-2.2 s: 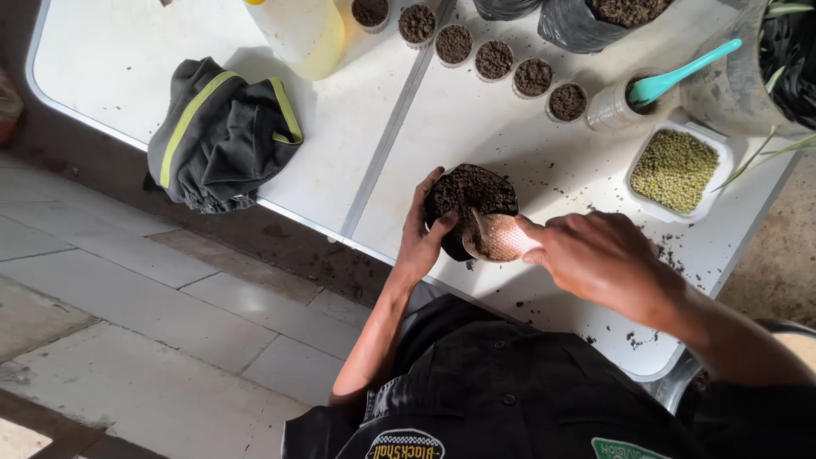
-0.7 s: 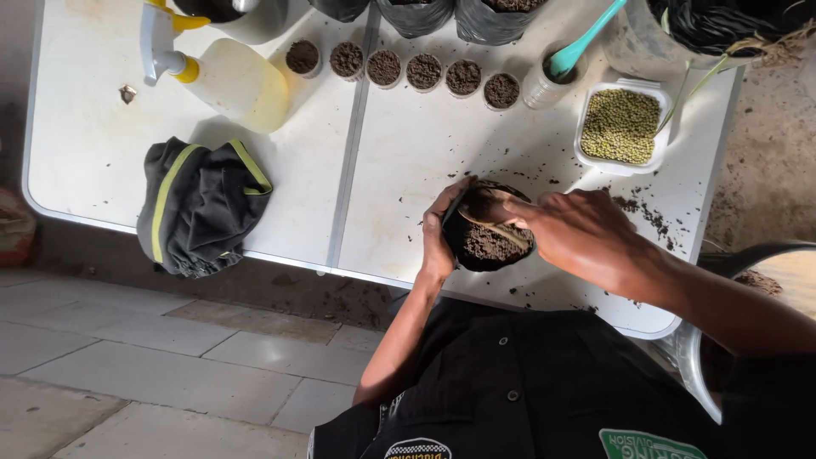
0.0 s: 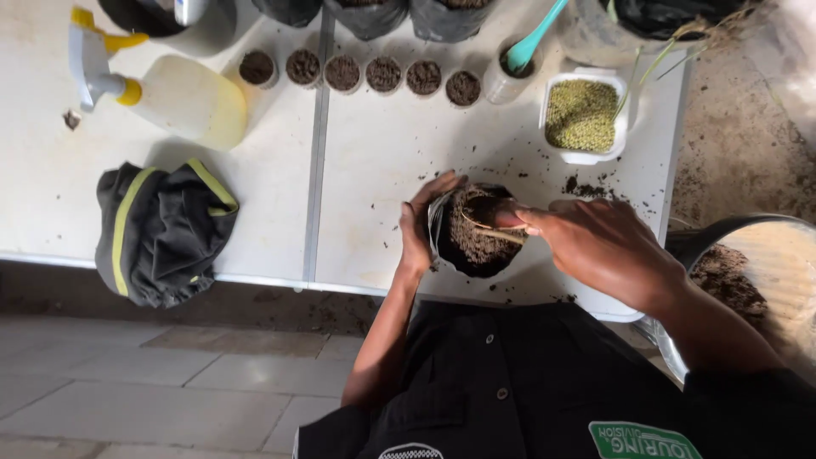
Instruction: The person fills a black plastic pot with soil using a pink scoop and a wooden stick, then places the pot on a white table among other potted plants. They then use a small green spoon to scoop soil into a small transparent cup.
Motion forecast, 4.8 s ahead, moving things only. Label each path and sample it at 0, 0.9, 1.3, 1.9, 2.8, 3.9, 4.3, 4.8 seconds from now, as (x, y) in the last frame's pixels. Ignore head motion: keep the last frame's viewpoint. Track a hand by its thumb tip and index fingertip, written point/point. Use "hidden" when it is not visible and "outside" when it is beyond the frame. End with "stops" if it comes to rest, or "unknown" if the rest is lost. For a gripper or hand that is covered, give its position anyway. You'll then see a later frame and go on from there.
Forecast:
pink scoop: (502, 213) (531, 207) (540, 226) (551, 225) (577, 242) (584, 236) (660, 244) (678, 254)
black plastic pot: (477, 231) (494, 224) (500, 231) (509, 232) (526, 243) (528, 221) (512, 227) (540, 230)
wooden stick: (497, 233) (497, 233) (514, 228) (588, 234) (588, 234) (544, 214) (565, 226) (565, 226)
left hand: (398, 206)/(456, 173) (443, 222)/(458, 169) (511, 193)/(524, 166) (485, 191)/(500, 180) (546, 197)/(553, 200) (544, 225)/(545, 219) (486, 204)/(512, 176) (522, 217)/(537, 183)
right hand: (559, 228)/(521, 218) (581, 229)/(546, 213) (582, 262)/(547, 227) (593, 258)/(553, 233) (606, 281)/(574, 244) (617, 279)/(576, 239) (659, 283)/(683, 224) (675, 291)/(697, 262)

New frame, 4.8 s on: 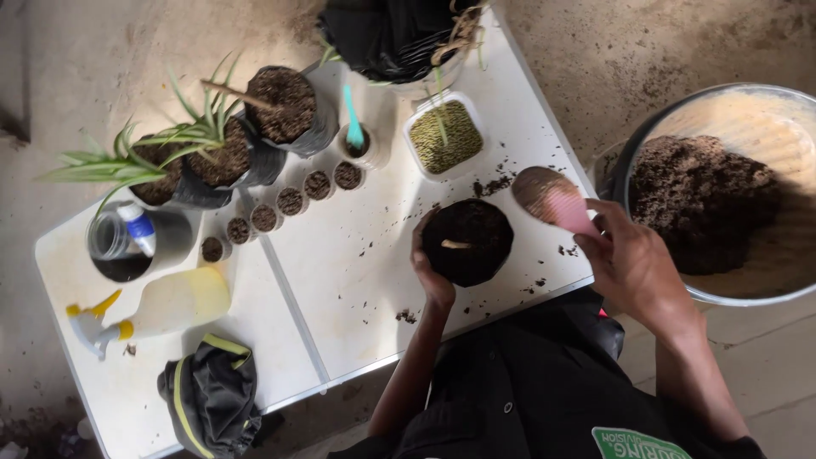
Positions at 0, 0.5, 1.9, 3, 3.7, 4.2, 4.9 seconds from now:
pink scoop: (566, 208) (707, 181) (690, 193) (481, 205) (491, 216) (462, 217) (499, 228)
wooden stick: (455, 245) (455, 245) (455, 245) (455, 245) (455, 245) (455, 246) (446, 258)
left hand: (416, 255)/(429, 213) (644, 278)/(656, 248) (631, 270)/(643, 227) (437, 224)/(426, 198) (471, 259)/(453, 232) (454, 259)/(451, 252) (451, 256)/(449, 251)
right hand: (583, 241)/(586, 205) (714, 207)/(725, 187) (702, 205)/(690, 182) (541, 222)/(492, 199) (530, 234)/(508, 200) (511, 211)/(459, 201) (539, 237)/(507, 228)

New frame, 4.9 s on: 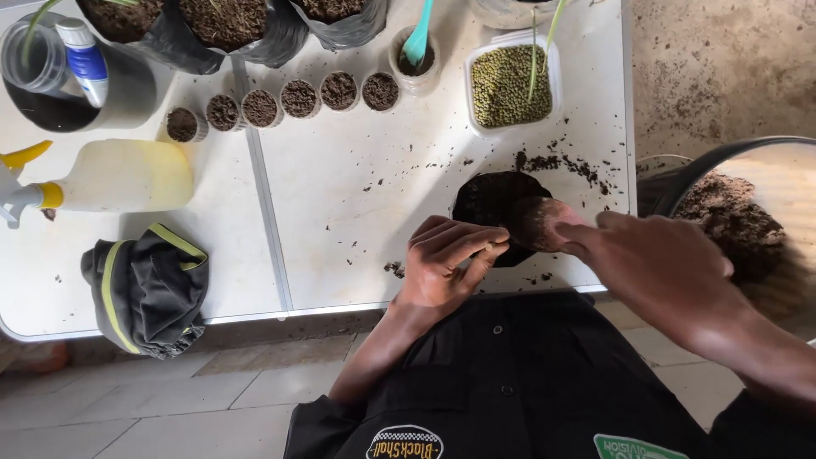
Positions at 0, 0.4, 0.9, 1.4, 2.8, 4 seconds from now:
pink scoop: (552, 224) (517, 202) (537, 200) (534, 210) (495, 203) (507, 224)
wooden stick: (492, 244) (496, 246) (486, 246) (500, 244) (467, 232) (456, 243)
left hand: (504, 244)/(504, 239) (499, 248)/(508, 242) (500, 243)/(506, 238) (507, 257)/(498, 226) (466, 239)/(464, 220) (456, 239)/(460, 226)
right hand: (596, 250)/(559, 227) (533, 221)/(537, 220) (549, 228)/(549, 225) (549, 234)/(527, 214) (516, 224)/(492, 202) (576, 235)/(510, 226)

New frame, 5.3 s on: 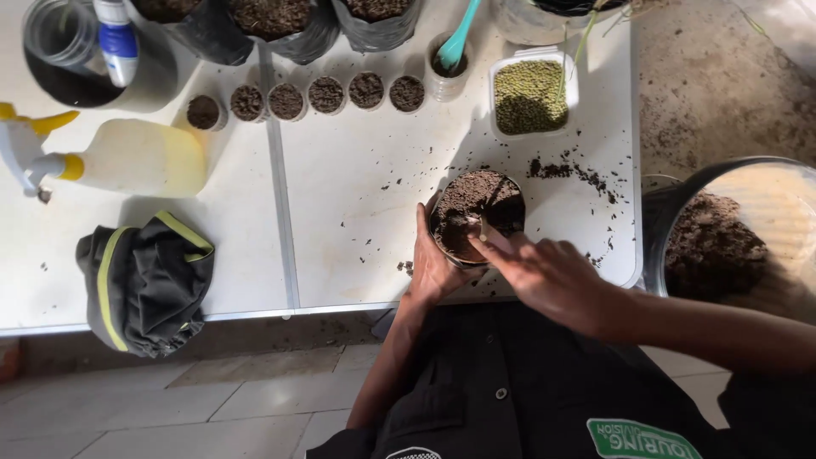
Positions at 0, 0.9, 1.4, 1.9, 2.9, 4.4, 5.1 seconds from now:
pink scoop: (477, 244) (478, 243) (528, 204) (661, 172) (671, 246) (634, 202) (662, 200)
black plastic pot: (477, 218) (478, 216) (478, 219) (483, 218) (543, 220) (580, 218) (575, 220)
left hand: (497, 262)/(424, 196) (502, 265)/(421, 194) (501, 274)/(421, 199) (504, 256)/(450, 192) (584, 266)/(525, 181) (600, 236)/(591, 199) (598, 246)/(598, 201)
right hand: (512, 262)/(475, 241) (505, 272)/(483, 251) (558, 226)/(529, 197) (666, 205)/(689, 153) (670, 265)/(671, 241) (674, 263)/(662, 207) (705, 256)/(692, 198)

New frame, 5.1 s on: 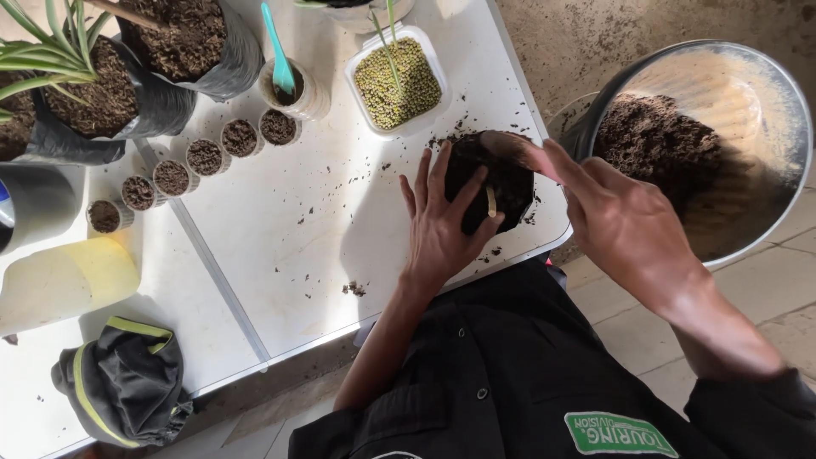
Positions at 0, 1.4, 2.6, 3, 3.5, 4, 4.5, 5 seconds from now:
pink scoop: (525, 153) (499, 213) (497, 219) (467, 210) (514, 159) (482, 165) (481, 173) (543, 136)
black plastic pot: (490, 184) (490, 184) (482, 183) (480, 181) (482, 191) stops
left hand: (497, 212)/(481, 168) (476, 250)/(428, 214) (496, 228)/(420, 174) (491, 230)/(419, 173) (487, 242)/(427, 166) (483, 242)/(425, 169) (482, 239)/(425, 162) (488, 240)/(436, 162)
right hand: (587, 193)/(549, 142) (561, 188)/(503, 190) (557, 240)/(490, 216) (486, 238)/(469, 216) (561, 190)/(523, 127) (539, 163)/(477, 132) (543, 150)/(477, 160) (594, 163)/(559, 122)

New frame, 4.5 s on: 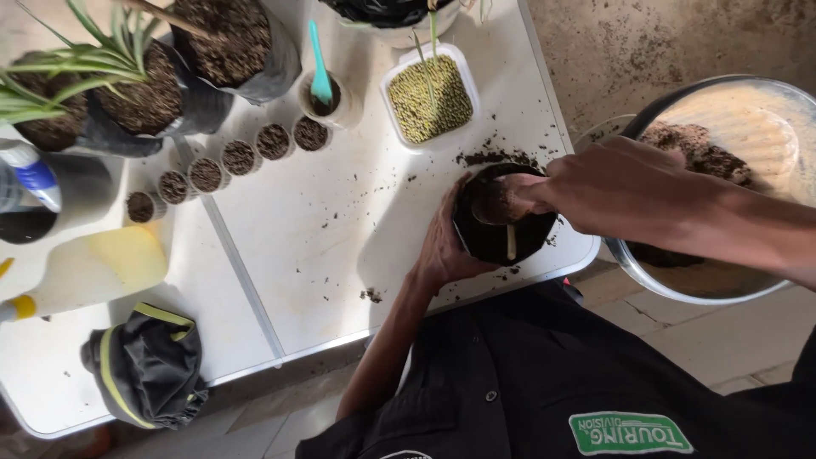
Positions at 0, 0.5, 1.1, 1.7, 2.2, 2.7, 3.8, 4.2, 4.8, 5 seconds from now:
pink scoop: (513, 196) (580, 167) (649, 189) (637, 208) (643, 218) (684, 201) (570, 189) (578, 183) (566, 183) (585, 195)
black plastic pot: (504, 214) (511, 213) (526, 211) (515, 211) (527, 211) stops
left hand: (505, 259)/(456, 180) (512, 260)/(466, 181) (540, 277)/(479, 181) (544, 276)/(488, 182) (539, 262)/(479, 183) (540, 265)/(523, 213) (529, 226)/(525, 203) (534, 248)/(529, 216) (522, 256)/(523, 231) (542, 248)/(522, 222)
right hand: (578, 179)/(509, 183) (629, 197)/(597, 155) (647, 212)/(658, 197) (643, 228)/(637, 205) (648, 226)/(640, 217) (696, 217)/(675, 208) (607, 234)/(584, 197) (613, 212)/(601, 174) (595, 205)/(587, 170) (612, 225)/(615, 184)

